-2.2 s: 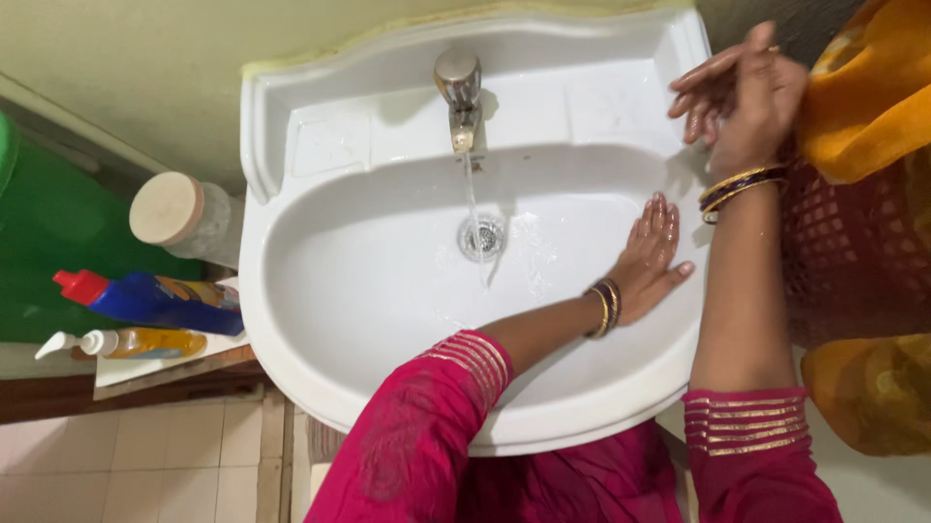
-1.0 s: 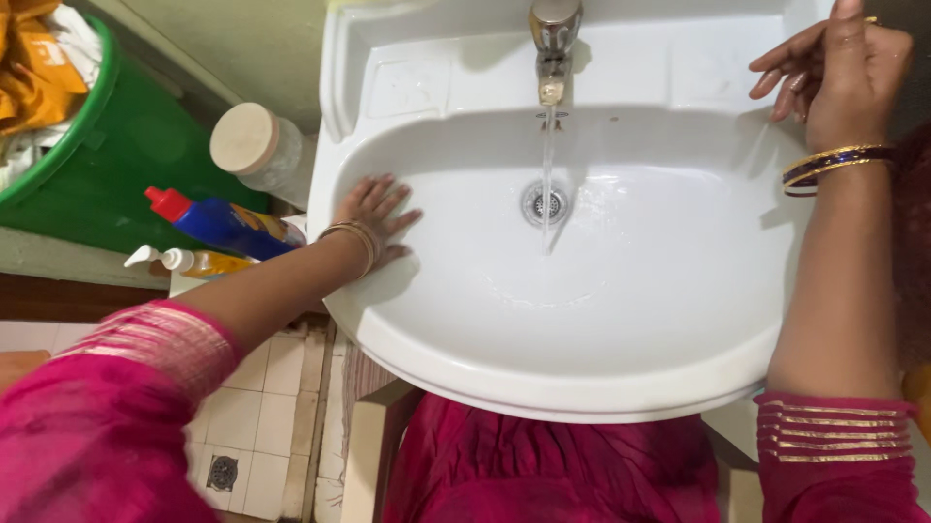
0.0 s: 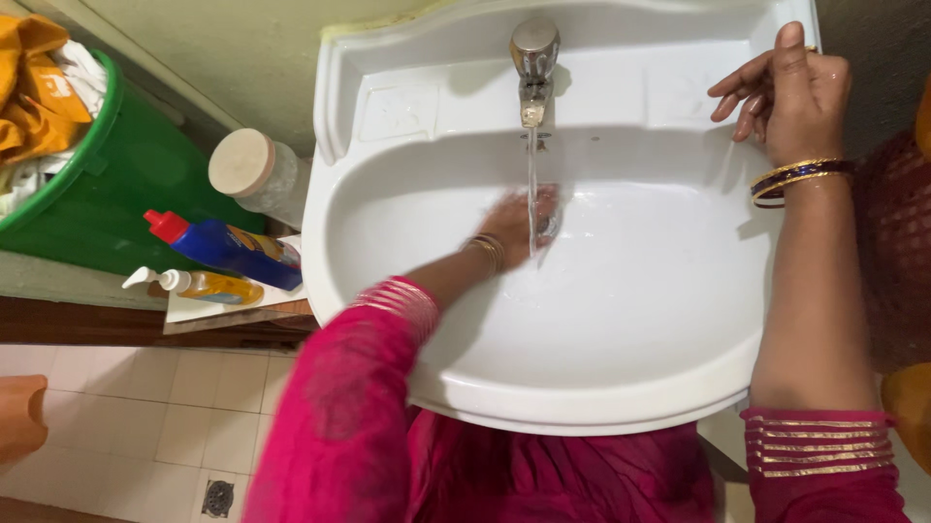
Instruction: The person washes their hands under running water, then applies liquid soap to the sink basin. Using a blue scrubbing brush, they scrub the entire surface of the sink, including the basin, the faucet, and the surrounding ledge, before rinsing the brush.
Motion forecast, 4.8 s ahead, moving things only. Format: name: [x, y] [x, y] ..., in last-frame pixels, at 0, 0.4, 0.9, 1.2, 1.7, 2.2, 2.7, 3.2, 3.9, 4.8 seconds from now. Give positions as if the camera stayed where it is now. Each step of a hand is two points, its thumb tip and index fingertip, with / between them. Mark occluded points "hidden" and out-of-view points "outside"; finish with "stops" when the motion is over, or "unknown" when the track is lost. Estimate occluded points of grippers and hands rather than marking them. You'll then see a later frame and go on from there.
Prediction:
left hand: [553, 239]/[557, 194] [432, 263]/[400, 206] [449, 248]/[445, 193] [482, 323]/[438, 274] [748, 256]/[718, 194] [493, 241]/[487, 196] [537, 326]/[475, 267] [516, 207]/[516, 208] [454, 156]/[448, 185] [447, 156]/[445, 183]
right hand: [795, 36]/[730, 103] [766, 40]/[716, 109] [752, 34]/[707, 109] [744, 40]/[702, 111] [761, 38]/[705, 106] [752, 38]/[703, 110] [694, 84]/[682, 126] [560, 260]/[574, 275] [649, 318]/[671, 258] [560, 325]/[530, 298]

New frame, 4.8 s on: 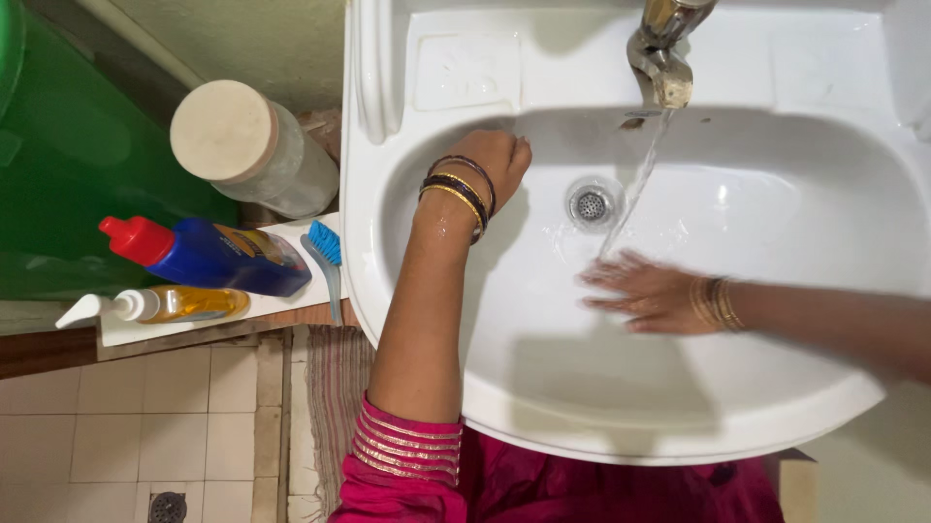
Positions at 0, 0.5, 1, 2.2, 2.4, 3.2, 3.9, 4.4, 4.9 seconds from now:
left hand: [524, 138]/[505, 169] [522, 139]/[504, 169] [515, 136]/[499, 160] [571, 199]/[558, 204] [602, 228]/[624, 203] [565, 159]/[588, 163] [568, 215]/[571, 213] [593, 203]/[635, 194] outside
right hand: [626, 332]/[584, 300] [522, 310]/[525, 248] [542, 235]/[536, 180] [833, 82]/[840, 91] [779, 28]/outside [701, 11]/[673, 7] [596, 213]/[586, 227] [656, 206]/[671, 203] outside

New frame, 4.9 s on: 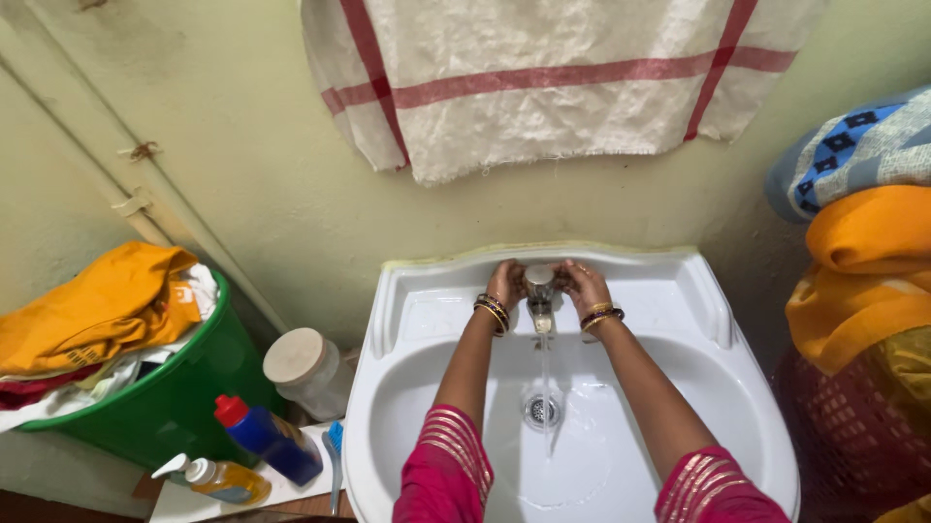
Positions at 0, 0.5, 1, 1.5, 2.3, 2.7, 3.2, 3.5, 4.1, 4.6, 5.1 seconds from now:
left hand: [517, 259]/[527, 265] [476, 299]/[470, 274] [439, 299]/[422, 290] [526, 358]/[524, 310] [519, 369]/[521, 368] [467, 301]/[426, 283] [485, 307]/[487, 294] [519, 310]/[486, 284] [523, 393]/[519, 377] [467, 309]/[464, 294] [467, 313]/[434, 292]
right hand: [568, 259]/[556, 264] [603, 292]/[620, 270] [641, 288]/[658, 277] [559, 372]/[556, 348] [602, 332]/[603, 329] [633, 283]/[649, 280] [568, 311]/[568, 301] [591, 296]/[628, 276] [537, 404]/[546, 412] [643, 304]/[644, 296] [586, 273]/[594, 274]

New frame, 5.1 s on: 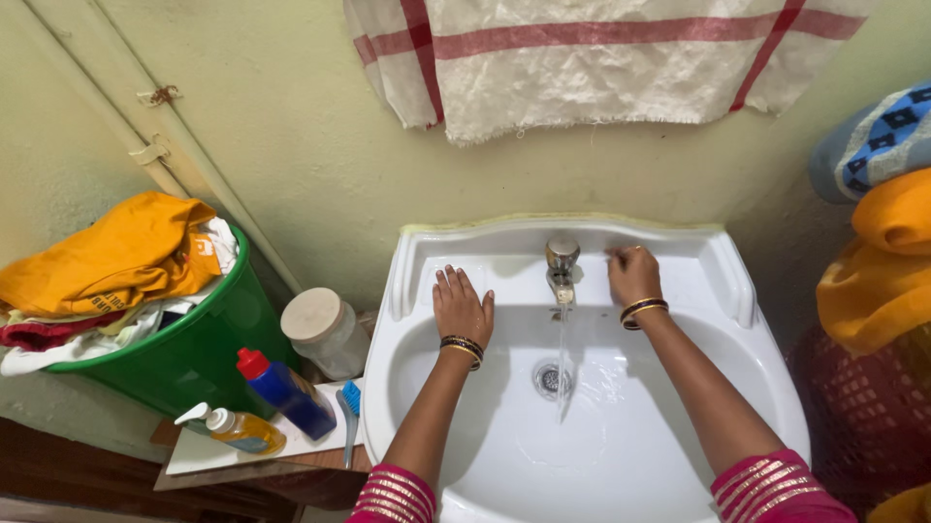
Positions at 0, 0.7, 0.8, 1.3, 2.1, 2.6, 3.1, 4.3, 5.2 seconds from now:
left hand: [489, 293]/[456, 270] [489, 294]/[458, 271] [479, 296]/[469, 283] [529, 249]/[539, 252] [536, 302]/[547, 309] [564, 369]/[572, 376] [466, 256]/[470, 255] [525, 334]/[526, 335] [474, 271]/[463, 259]
right hand: [612, 258]/[619, 259] [627, 233]/[595, 261] [666, 231]/[633, 258] [621, 230]/[594, 242] [575, 331]/[571, 365] [564, 335]/[556, 344] [701, 251]/[678, 254] [583, 356]/[586, 361] [655, 257]/[667, 255]

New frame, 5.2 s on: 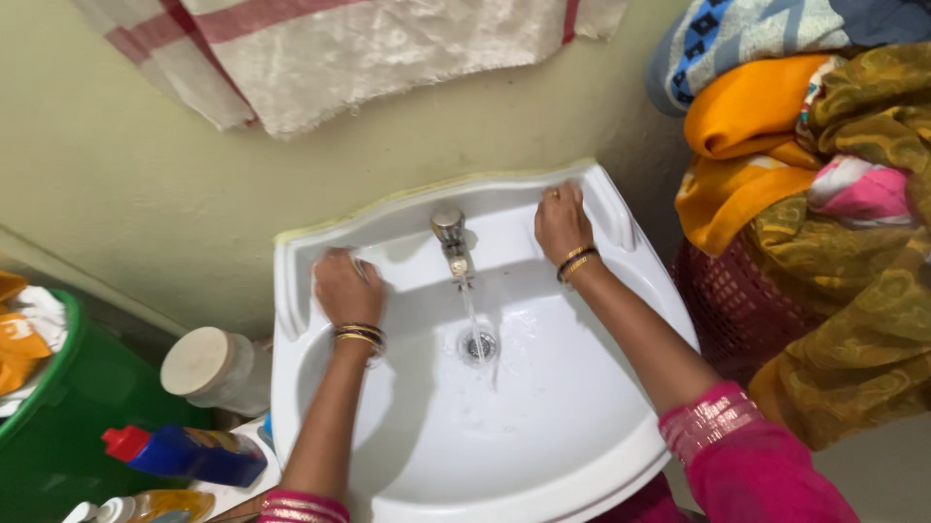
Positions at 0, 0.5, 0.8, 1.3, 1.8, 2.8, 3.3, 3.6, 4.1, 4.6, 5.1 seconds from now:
left hand: [365, 268]/[351, 257] [366, 257]/[306, 258] [427, 288]/[436, 273] [428, 277]/[416, 250] [452, 367]/[452, 368] [389, 262]/[329, 260] [408, 260]/[409, 244] [431, 260]/[437, 241] [455, 355]/[456, 346] [488, 335]/[498, 332] [485, 339]/[483, 340]
right hand: [538, 208]/[550, 203] [496, 218]/[541, 191] [488, 257]/[486, 242] [470, 278]/[470, 240] [485, 366]/[495, 367] [517, 222]/[567, 198] [492, 205]/[484, 209] [477, 212]/[462, 215] [470, 317]/[459, 330] [475, 227]/[454, 220] [426, 227]/[444, 212]

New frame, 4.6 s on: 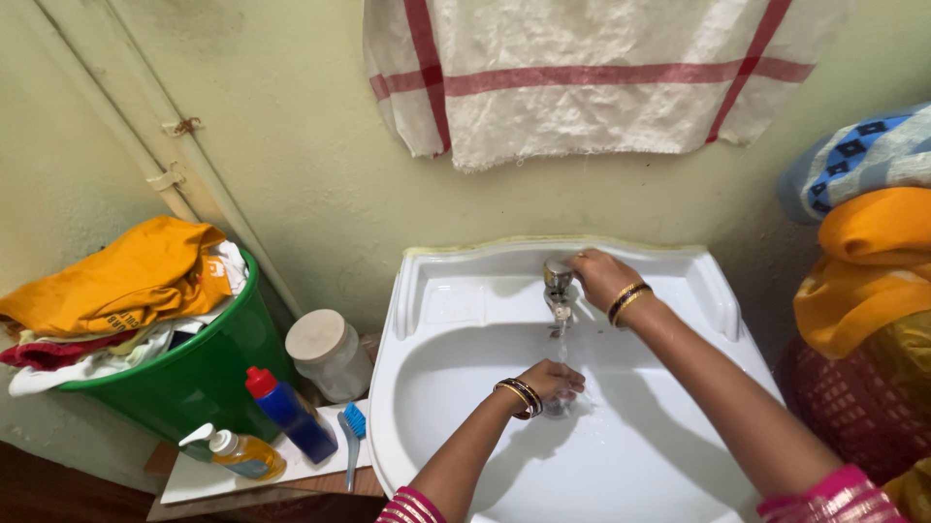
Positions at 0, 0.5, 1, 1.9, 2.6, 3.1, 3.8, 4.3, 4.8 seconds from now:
yellow liquid soap pump bottle: [247, 456] [247, 456] [247, 456] [247, 456] [247, 456] [247, 456] [252, 449] [344, 396] [608, 345]
left hand: [569, 383]/[579, 384] [563, 387]/[559, 389] [554, 383]/[553, 383] [529, 367]/[529, 364] [562, 428]/[560, 412] [313, 469]/[284, 471] [286, 440]/[223, 452] [397, 415]/[316, 374] [628, 361]/[583, 321]
right hand: [588, 277]/[569, 267] [542, 267]/[559, 258] [549, 254]/[565, 264] [548, 275]/[584, 289] [585, 424]/[571, 399] [577, 430]/[563, 386] [587, 422]/[578, 383] [571, 393]/[581, 336] [584, 325]/[638, 263]

